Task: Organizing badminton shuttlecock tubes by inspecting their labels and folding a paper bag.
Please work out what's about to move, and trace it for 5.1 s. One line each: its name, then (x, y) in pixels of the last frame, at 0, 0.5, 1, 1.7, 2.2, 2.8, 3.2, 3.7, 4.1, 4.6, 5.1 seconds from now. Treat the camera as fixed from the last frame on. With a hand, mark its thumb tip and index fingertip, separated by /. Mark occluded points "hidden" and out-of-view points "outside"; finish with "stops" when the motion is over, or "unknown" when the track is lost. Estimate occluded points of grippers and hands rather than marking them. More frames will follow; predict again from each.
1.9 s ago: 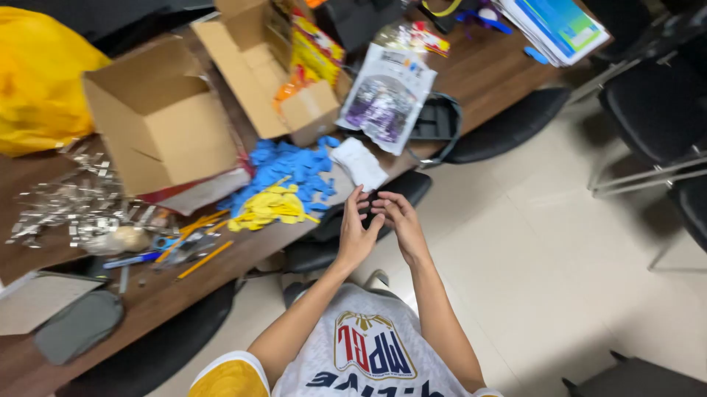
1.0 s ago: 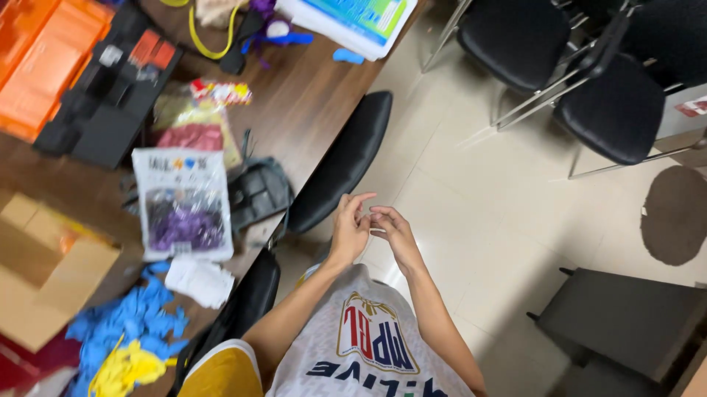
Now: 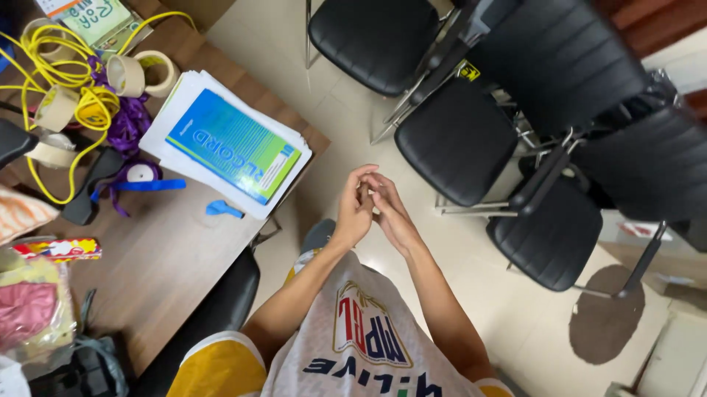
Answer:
left hand: (370, 199)/(376, 170) (340, 60)/(329, 27) outside outside outside outside outside outside outside outside outside
right hand: (378, 192)/(374, 175) (339, 53)/(322, 56) outside outside outside outside outside outside outside outside outside

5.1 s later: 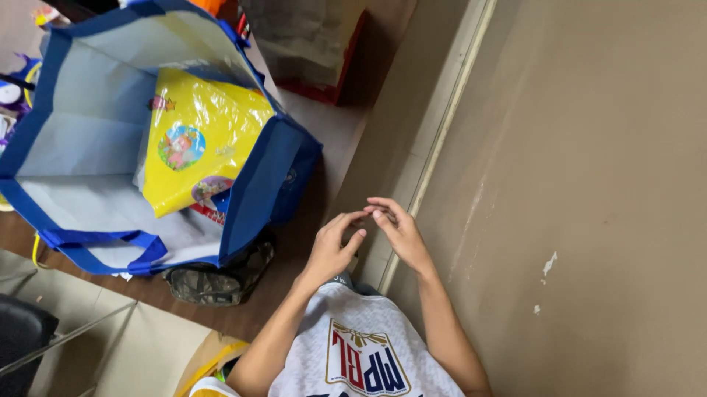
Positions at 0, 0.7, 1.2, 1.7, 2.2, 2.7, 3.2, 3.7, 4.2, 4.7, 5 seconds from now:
left hand: (363, 233)/(364, 213) (407, 24)/outside outside outside outside outside outside outside outside outside outside
right hand: (376, 213)/(371, 201) outside outside outside outside outside outside outside outside outside outside

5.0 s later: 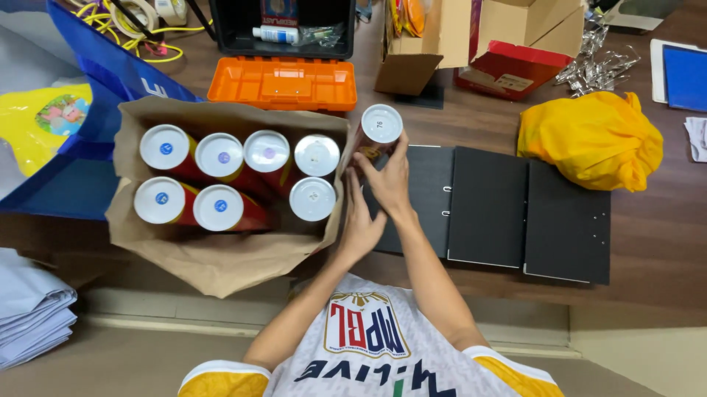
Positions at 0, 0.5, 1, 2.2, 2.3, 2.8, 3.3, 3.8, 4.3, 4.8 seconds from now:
dark red shuttlecock tube: (374, 138) (374, 154) (369, 161) stops
dark red shuttlecock tube: (313, 200) (313, 200) (313, 200) (298, 214) (301, 220) (391, 254) (483, 253) (542, 259) (566, 280) (445, 226)
left hand: (385, 208)/(350, 170) (367, 285)/(376, 243) (237, 312)/(236, 290) (274, 262)/(261, 209) (280, 271)/(255, 207) (324, 271)/(327, 211) (454, 284)/(458, 241) (536, 312)/(548, 267) (504, 286)/(553, 250) (422, 251)/(416, 216)
right hand: (357, 156)/(397, 124) (353, 174)/(407, 140) (323, 213)/(339, 194) (277, 237)/(266, 203) (286, 242)/(283, 207) (448, 292)/(479, 259) (692, 325)/outside outside outside (440, 243)/(500, 206)

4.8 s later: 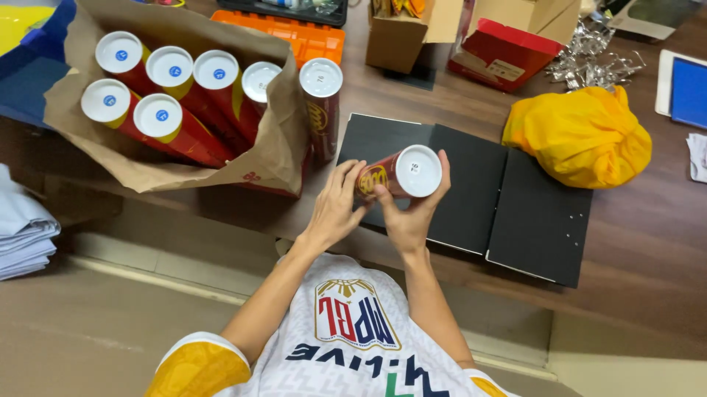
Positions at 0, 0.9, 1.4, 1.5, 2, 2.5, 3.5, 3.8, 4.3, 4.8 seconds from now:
dark red shuttlecock tube: (321, 110) (342, 79) (376, 26) (381, 25) (376, 20) (357, 34) stops
dark red shuttlecock tube: (392, 176) (401, 74) (415, 30) (416, 30) (413, 35) (393, 46) stops
red and yellow shuttlecock tube: (225, 90) (225, 90) (225, 90) (225, 90) (225, 90) (225, 90) (227, 76) (235, 95) (231, 102) (246, 114)
pair of red and yellow shuttlecock tubes: (177, 101) (177, 101) (177, 101) (177, 101) (177, 101) (177, 101) (178, 96) (177, 94) (192, 92) (132, 77)
left hand: (369, 203)/(363, 161) (359, 90)/(345, 70) (387, 39)/outside (391, 37)/outside (389, 38)/outside (382, 137)/(348, 70) (182, 151)/(180, 92) (177, 141)/(172, 75) (191, 121)/(177, 81) (112, 97)/(90, 65)
right hand: (378, 186)/(442, 155) (389, 76)/(442, 44) (398, 44)/(443, 8) (396, 45)/(442, 11) (393, 51)/(430, 26) (403, 98)/(437, 84) (197, 120)/(187, 63) (201, 114)/(200, 83) (188, 111)/(193, 88) (194, 95)/(235, 102)

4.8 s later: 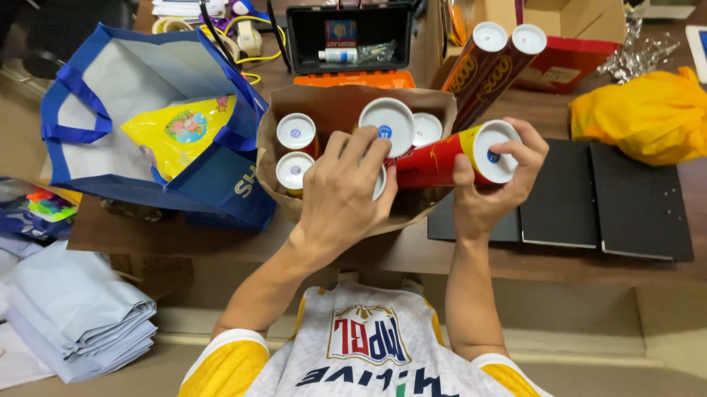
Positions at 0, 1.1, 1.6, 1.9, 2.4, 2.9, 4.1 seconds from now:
red and yellow shuttlecock tube: (451, 160) (506, 168) (555, 221) (594, 242) (624, 340) (599, 374) (520, 279)
pair of red and yellow shuttlecock tubes: (378, 149) (434, 247) (484, 310) (524, 357) outside outside (494, 338)
left hand: (388, 169)/(384, 146) (461, 272)/(473, 279) (517, 337)/(543, 370) (566, 390)/outside outside outside (501, 339)/(500, 347)
right hand: (457, 152)/(492, 151) (539, 211)/(585, 163) (581, 282)/(634, 233) (628, 308)/(694, 255) (622, 384)/outside outside/(670, 374) (498, 296)/(496, 246)

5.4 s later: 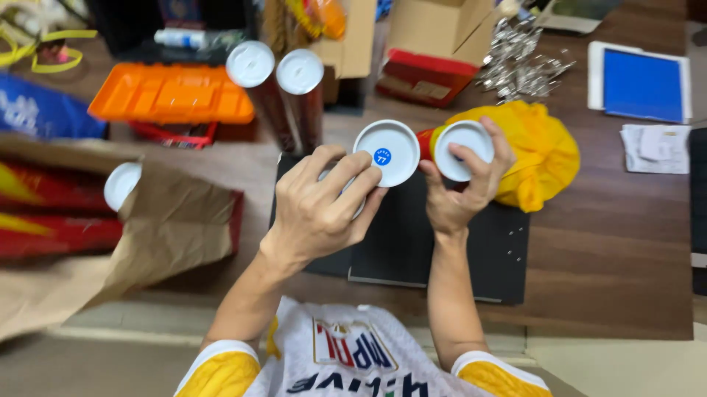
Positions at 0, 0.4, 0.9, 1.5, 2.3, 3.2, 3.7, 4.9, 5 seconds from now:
dark red shuttlecock tube: (125, 186) (125, 186) (125, 186) (125, 186) (125, 186) (125, 186) (89, 201) (78, 208) (72, 220)
red and yellow shuttlecock tube: (447, 149) (468, 111) (461, 110) (464, 109) (448, 114) stops
pair of red and yellow shuttlecock tubes: (370, 165) (412, 105) (411, 101) (413, 109) stops
left hand: (380, 187)/(377, 174) (439, 106)/(435, 93) (435, 95)/(431, 85) (437, 106)/(438, 74) (416, 191)/(417, 147) outside (23, 230)/outside (78, 216)/(36, 161) (82, 218)/(45, 161)
right hand: (414, 161)/(455, 144) (448, 102)/(476, 94) (442, 105)/(482, 87) (449, 109)/(511, 77) (431, 182)/(432, 174) (9, 238)/(1, 195) (77, 228)/(74, 209) (51, 227)/(45, 171) (36, 233)/(47, 183)

